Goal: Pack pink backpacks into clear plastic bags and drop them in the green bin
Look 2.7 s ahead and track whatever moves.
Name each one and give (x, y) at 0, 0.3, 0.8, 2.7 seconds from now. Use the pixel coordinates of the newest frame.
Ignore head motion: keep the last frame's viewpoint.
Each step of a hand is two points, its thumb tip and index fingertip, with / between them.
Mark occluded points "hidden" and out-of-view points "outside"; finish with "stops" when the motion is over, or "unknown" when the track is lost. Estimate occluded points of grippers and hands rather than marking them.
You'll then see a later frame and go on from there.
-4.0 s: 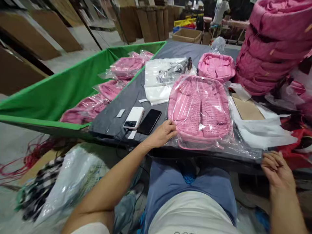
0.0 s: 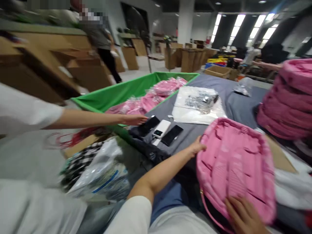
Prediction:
pink backpack: (235, 169) (217, 170) (212, 164) (211, 174)
left hand: (209, 146)/(203, 136) (187, 151)/(188, 139) (213, 147)/(214, 136) (184, 126)/(187, 126)

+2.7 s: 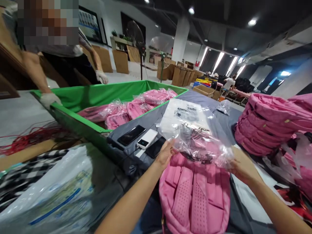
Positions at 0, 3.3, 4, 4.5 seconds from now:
clear plastic bag: (199, 140) (192, 152) (194, 156) (185, 152)
left hand: (173, 139)/(175, 138) (171, 162)/(169, 166) (169, 167)/(168, 171) (179, 170)/(176, 174)

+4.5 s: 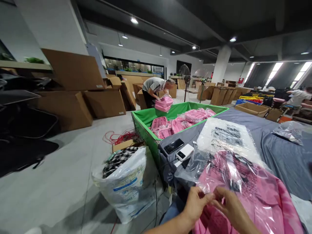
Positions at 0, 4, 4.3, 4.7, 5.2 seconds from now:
pink backpack: (244, 198) (238, 231) (241, 221) (243, 182) (244, 185)
clear plastic bag: (222, 175) outside (238, 228) (236, 187) (243, 203)
left hand: (214, 194)/(211, 199) outside outside (192, 182)/(184, 183) outside
right hand: (211, 197)/(217, 203) outside outside outside outside

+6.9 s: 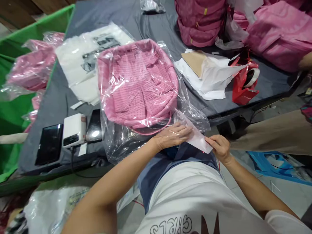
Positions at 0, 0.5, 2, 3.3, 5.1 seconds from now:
clear plastic bag: (141, 98) (141, 98) (141, 98) (145, 108) (151, 103)
white tissue paper piece: (194, 133) (189, 128) (191, 130) (181, 92) (181, 92)
left hand: (184, 137)/(193, 136) (189, 133)/(193, 133) (193, 139)/(195, 138) unknown
right hand: (208, 142)/(202, 139) (206, 147)/(201, 140) (205, 139)/(202, 139) (213, 114)/(211, 112) (208, 117)/(212, 113)

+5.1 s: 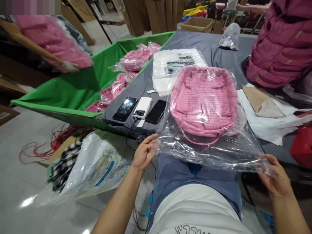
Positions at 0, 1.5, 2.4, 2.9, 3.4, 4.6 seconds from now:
pink backpack: (204, 103) (203, 103) (198, 101) (195, 101) (195, 101) (200, 101)
clear plastic bag: (205, 117) (201, 111) (194, 109) (190, 109) (190, 108) (200, 108)
left hand: (155, 142)/(156, 135) (195, 130)/(191, 133) (198, 127)/(188, 132) (198, 128)/(186, 132) (196, 129)/(185, 132) (196, 127)/(190, 131)
right hand: (260, 157)/(263, 155) (271, 135)/(260, 138) outside outside outside (212, 133)/(215, 127)

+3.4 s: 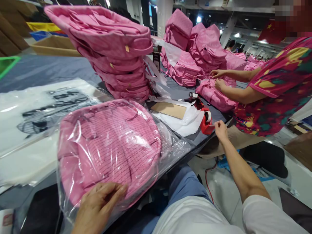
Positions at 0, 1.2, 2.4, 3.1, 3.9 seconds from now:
pink backpack: (110, 150) (118, 144) (111, 150) (120, 146) (122, 143)
clear plastic bag: (114, 154) (119, 151) (117, 155) (123, 152) (121, 151)
left hand: (126, 188)/(119, 198) (127, 182)/(124, 192) (78, 213)/(97, 204) (97, 204)/(99, 204) (97, 200)/(96, 202)
right hand: (213, 123)/(215, 126) (149, 170)/(148, 163) (209, 119)/(211, 125) (183, 137)/(186, 144) (116, 182)/(117, 177)

